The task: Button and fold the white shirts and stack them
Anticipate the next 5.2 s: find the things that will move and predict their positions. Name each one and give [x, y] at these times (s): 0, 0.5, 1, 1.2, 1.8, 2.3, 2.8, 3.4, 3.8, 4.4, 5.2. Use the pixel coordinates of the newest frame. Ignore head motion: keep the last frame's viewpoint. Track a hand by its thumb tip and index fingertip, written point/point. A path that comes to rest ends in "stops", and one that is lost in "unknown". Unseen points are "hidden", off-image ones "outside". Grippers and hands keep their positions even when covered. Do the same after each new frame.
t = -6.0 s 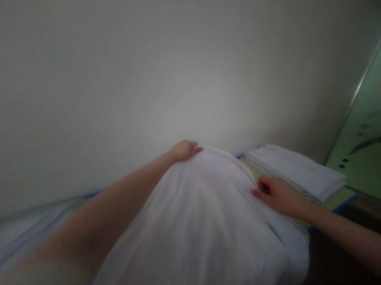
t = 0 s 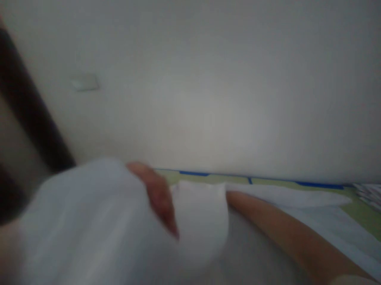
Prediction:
white shirt: hidden hidden [236, 235] [239, 237] [247, 243] [245, 241] [243, 241] [241, 233] [244, 227] [242, 226] [248, 243]

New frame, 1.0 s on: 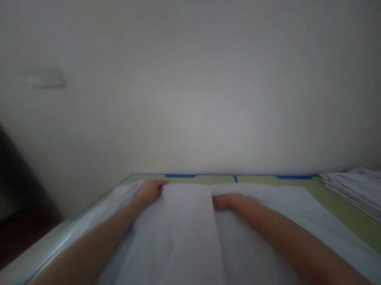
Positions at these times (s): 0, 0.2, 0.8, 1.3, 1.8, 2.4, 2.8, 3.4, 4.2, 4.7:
white shirt: [223, 234] [226, 235] [233, 239] [232, 238] [230, 238] [229, 230] [230, 225] [229, 223] [233, 239] [236, 252]
left hand: [163, 187]/[169, 183] [163, 187]/[168, 182] [164, 188]/[169, 184] [206, 187]/[206, 177] [196, 198]/[194, 188] unknown
right hand: [208, 208]/[201, 202] [230, 205]/[224, 199] [319, 210]/[310, 194] [249, 182]/[249, 181] [250, 200]/[252, 189] [297, 191]/[293, 184] [299, 186]/[295, 185] [260, 180]/[259, 178] [223, 252]/[215, 241] outside

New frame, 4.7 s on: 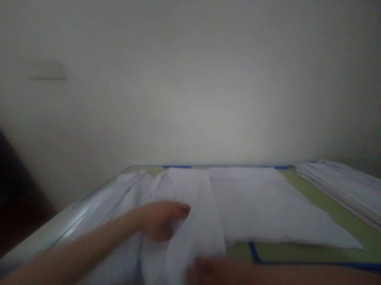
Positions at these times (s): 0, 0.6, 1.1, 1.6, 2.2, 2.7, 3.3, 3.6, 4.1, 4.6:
white shirt: [223, 214] [226, 218] [232, 206] [233, 200] [226, 198] [224, 200] [224, 201] [225, 200] [228, 203] [227, 205]
left hand: [171, 241]/[194, 220] [202, 205]/[204, 211] [252, 155]/[237, 159] [201, 177]/[201, 168] [190, 170]/[189, 167] [184, 166]/[180, 168] [181, 170]/[178, 172] [194, 174]/[194, 169] [208, 182]/[211, 183] [191, 179]/[199, 174]
right hand: outside [213, 217]/[213, 212] [252, 176]/[255, 152] [279, 152]/[271, 149] [272, 172]/[273, 172] unknown

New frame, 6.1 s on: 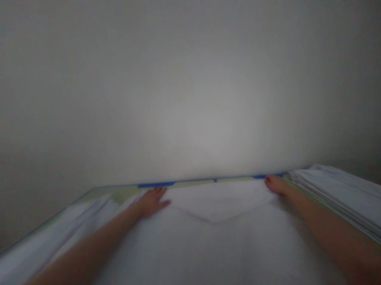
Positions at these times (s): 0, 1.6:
left hand: [169, 202]/[166, 189] [174, 195]/[171, 183]

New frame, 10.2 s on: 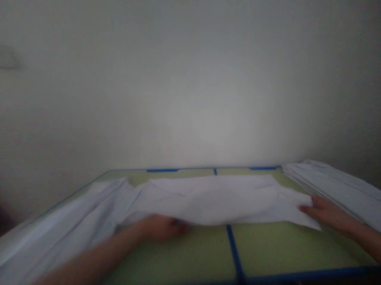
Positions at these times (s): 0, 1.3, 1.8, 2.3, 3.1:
left hand: [186, 229]/[191, 217] [124, 235]/[113, 239] [200, 187]/[196, 189] [203, 181]/[201, 184] [192, 226]/[200, 202]
right hand: [302, 207]/[299, 203] [294, 197]/[296, 197] unknown

